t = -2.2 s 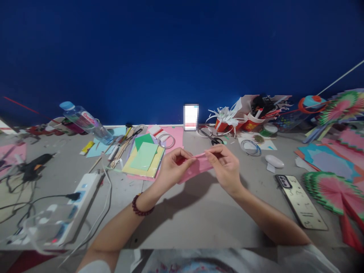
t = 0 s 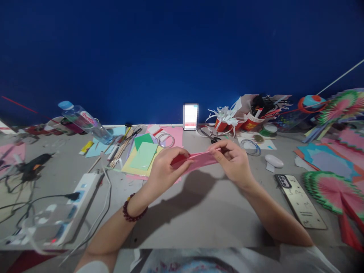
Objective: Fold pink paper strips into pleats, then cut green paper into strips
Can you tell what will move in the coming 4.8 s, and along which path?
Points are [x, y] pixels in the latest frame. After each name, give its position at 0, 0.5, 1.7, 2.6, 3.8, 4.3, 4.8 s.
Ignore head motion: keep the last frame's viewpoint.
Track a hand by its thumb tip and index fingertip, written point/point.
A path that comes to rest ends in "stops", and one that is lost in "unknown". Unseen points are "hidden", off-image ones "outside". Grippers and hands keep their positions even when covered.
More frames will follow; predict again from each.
left hand: [192, 161]/[188, 158] [191, 160]/[183, 159] [187, 152]/[183, 158] [186, 152]/[186, 145] [189, 157]/[192, 149] [185, 155]/[184, 154] [183, 154]/[182, 151]
right hand: [210, 149]/[210, 152] [217, 144]/[217, 147] [218, 143]/[219, 144] [217, 145]/[218, 147] [207, 153]/[205, 159] stops

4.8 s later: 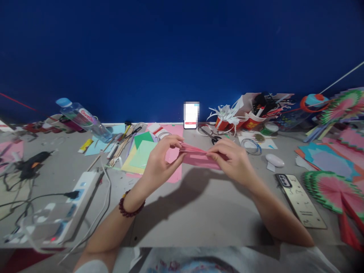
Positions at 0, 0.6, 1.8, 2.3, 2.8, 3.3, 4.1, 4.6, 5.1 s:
pink pleated paper with green edge: [199, 158] [199, 157] [198, 162] [197, 162] [197, 165] [197, 166] [191, 163] [185, 156] [192, 157]
left hand: [184, 153]/[183, 150] [184, 152]/[188, 151] [187, 154]/[187, 155] [187, 155]/[185, 141] [189, 159]/[195, 152] [197, 161]/[195, 153] [181, 146]/[177, 150] [170, 138]/[165, 143] [177, 146]/[177, 143]
right hand: [209, 151]/[208, 158] [209, 152]/[207, 158] [210, 155]/[210, 161] [209, 155]/[209, 160] [204, 161]/[198, 160] [204, 160]/[202, 165] [200, 157]/[200, 162] [206, 152]/[206, 157] [214, 149]/[209, 152]

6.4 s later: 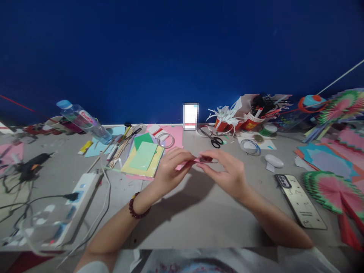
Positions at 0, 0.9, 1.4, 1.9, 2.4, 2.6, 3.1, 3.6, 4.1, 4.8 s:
pink pleated paper with green edge: [197, 163] [196, 161] [198, 164] [201, 174] [199, 175] [199, 175] [201, 178] [201, 181] [202, 181] [201, 178]
left hand: [193, 162]/[197, 162] [194, 165]/[198, 163] [194, 163]/[197, 162] [199, 170]/[204, 168] [198, 170]/[205, 168] [195, 170]/[206, 167] [200, 172]/[202, 170] stops
right hand: [202, 163]/[198, 157] [204, 162]/[199, 162] [206, 168]/[199, 165] [203, 171]/[202, 165] [202, 170]/[204, 168] [204, 169]/[205, 170] [206, 168]/[204, 168] [206, 168]/[203, 169] [205, 165]/[203, 166] [204, 168]/[203, 168]

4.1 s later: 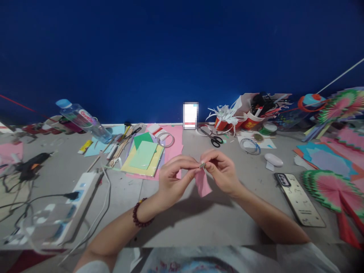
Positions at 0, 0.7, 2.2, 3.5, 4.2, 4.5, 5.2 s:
pink pleated paper with green edge: [202, 180] [201, 176] [200, 180] [201, 169] stops
left hand: [199, 171]/[201, 169] [198, 171]/[200, 168] [199, 173]/[203, 171] [193, 159]/[192, 156] [194, 160]/[193, 159] [194, 159]/[193, 159] [195, 161]/[196, 160]
right hand: [205, 163]/[203, 165] [204, 166]/[203, 166] [205, 165]/[204, 167] [202, 161]/[200, 160] [197, 165]/[192, 160] [199, 164]/[191, 159] [200, 162]/[195, 165]

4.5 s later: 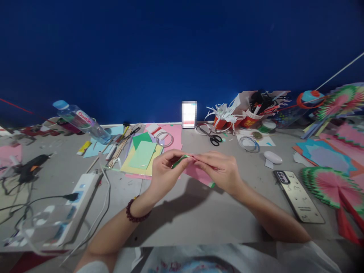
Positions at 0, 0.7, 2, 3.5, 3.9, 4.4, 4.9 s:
right hand: [197, 163]/[189, 159] [198, 161]/[193, 164] [197, 160]/[193, 165] [201, 159]/[197, 164] [197, 163]/[193, 164] [197, 162]/[195, 163] [198, 159]/[196, 162]

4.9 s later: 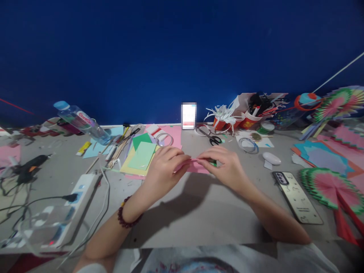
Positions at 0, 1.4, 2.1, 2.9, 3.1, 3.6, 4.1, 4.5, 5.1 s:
left hand: [188, 162]/[190, 160] [186, 160]/[189, 161] [191, 163]/[196, 161] [190, 162]/[196, 162] [195, 166]/[199, 163] [190, 165]/[198, 164] [193, 166]/[198, 165] [189, 164]/[197, 165] [194, 167]/[195, 168]
right hand: [198, 160]/[196, 162] [202, 158]/[200, 160] [202, 160]/[199, 151] [201, 164]/[198, 162] [203, 164]/[199, 167] [202, 166]/[197, 166] [205, 166]/[197, 167] [198, 168]/[197, 163] [201, 168]/[198, 168]

